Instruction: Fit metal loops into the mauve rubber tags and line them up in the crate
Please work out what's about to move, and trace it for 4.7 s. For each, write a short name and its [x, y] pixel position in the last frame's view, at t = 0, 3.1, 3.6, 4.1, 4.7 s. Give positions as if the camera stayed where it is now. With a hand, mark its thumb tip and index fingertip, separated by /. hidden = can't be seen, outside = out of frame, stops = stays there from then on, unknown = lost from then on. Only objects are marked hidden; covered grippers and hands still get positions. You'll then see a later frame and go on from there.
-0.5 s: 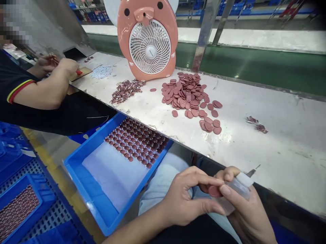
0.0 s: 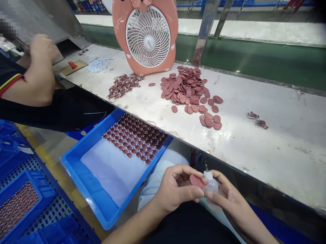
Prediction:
translucent glue bottle with needle tip: [212, 188] hidden hidden [318, 168] hidden
mauve oval rubber tag: [197, 182] [198, 171] [198, 171] [192, 167] [186, 163]
left hand: [204, 193]/[203, 177] [196, 174]/[199, 164] [197, 175]/[199, 166] [192, 168]/[192, 161] [188, 163]/[183, 154]

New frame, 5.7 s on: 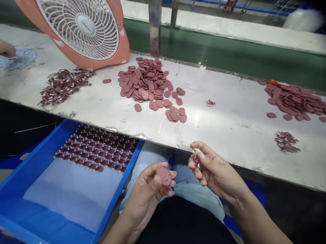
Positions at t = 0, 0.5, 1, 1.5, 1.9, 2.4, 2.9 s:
mauve oval rubber tag: [164, 176] [162, 186] [163, 189] [164, 187] stops
small maroon and silver loop piece: [196, 160] [185, 166] [173, 180] [171, 183] [170, 182] [170, 183] [171, 186]
left hand: [161, 173]/[165, 166] [158, 185]/[165, 175] [157, 185]/[169, 183] [158, 179]/[169, 184] [159, 177]/[166, 190] [159, 177]/[168, 185] [160, 179]/[167, 187]
right hand: [196, 152]/[188, 147] [184, 174]/[180, 167] [177, 189]/[169, 186] [173, 190]/[170, 188] [172, 188]/[171, 189] [173, 188]/[170, 190] [173, 191]/[169, 192]

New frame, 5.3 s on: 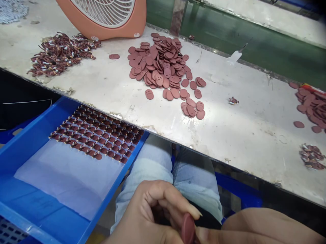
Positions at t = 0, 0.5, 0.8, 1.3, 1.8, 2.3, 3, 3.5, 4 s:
mauve oval rubber tag: [187, 228] [181, 192] [180, 187] [181, 188] [180, 179] [151, 158] [98, 165] [102, 160] [101, 160]
small maroon and silver loop piece: hidden [191, 204] [187, 183] [182, 172] [183, 168] [152, 163] [99, 164] [102, 160] hidden
left hand: outside/[193, 213] [182, 196]/[186, 186] [179, 181]/[184, 183] [174, 173]/[188, 178] [170, 165]/[185, 174] [156, 172]/[149, 173] [100, 164]/[98, 163] [102, 162]/[100, 160] unknown

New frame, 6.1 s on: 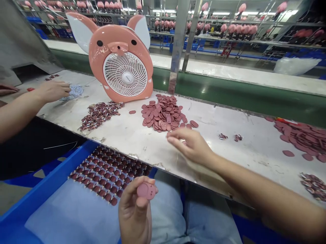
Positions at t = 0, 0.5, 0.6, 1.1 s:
mauve oval rubber tag: [146, 191] [139, 188] [142, 186] [155, 178]
bunch of mauve rubber tags: [166, 123] [160, 137] [159, 142] [166, 139]
left hand: [141, 200]/[141, 181] [133, 193]/[134, 178] [137, 188]/[139, 175] [151, 176]/[154, 169]
right hand: [166, 140]/[165, 141] [159, 141]/[159, 129] [158, 143]/[158, 130] [213, 118]/[219, 112]

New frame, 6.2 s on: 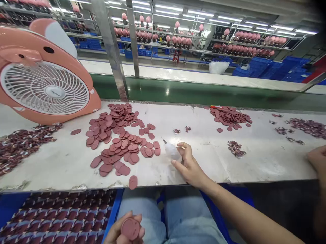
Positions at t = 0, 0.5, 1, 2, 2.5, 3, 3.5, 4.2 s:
mauve oval rubber tag: hidden hidden [136, 232] outside outside [151, 242] [156, 239] [162, 236]
small maroon and silver loop piece: [188, 129] [188, 129] [195, 129] [151, 242] [150, 242] [149, 243] [154, 241] [160, 238]
right hand: [173, 159]/[175, 145] [188, 146]/[186, 132] [195, 128]/[193, 127] outside outside [160, 242]/outside [165, 241]/outside [171, 238]/[154, 243]

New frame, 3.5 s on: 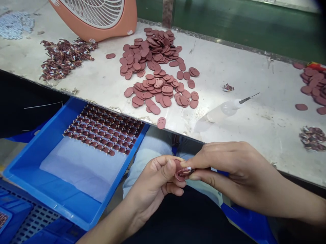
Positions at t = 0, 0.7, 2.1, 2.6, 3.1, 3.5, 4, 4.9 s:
mauve oval rubber tag: [179, 170] [185, 171] [183, 177] [178, 167] [176, 166] [174, 162] [165, 159] [166, 160]
small maroon and silver loop piece: [185, 171] [191, 172] [190, 186] [187, 179] [181, 175] [176, 164] [165, 153] [168, 161]
left hand: [176, 159]/[182, 170] [183, 158]/[190, 168] [192, 183]/[187, 169] [180, 163]/[183, 164] [176, 157]/[182, 165] [169, 152]/[177, 164] [159, 147]/[171, 154] [162, 151]/[172, 155]
right hand: [192, 176]/[173, 172] [198, 176]/[182, 173] unknown

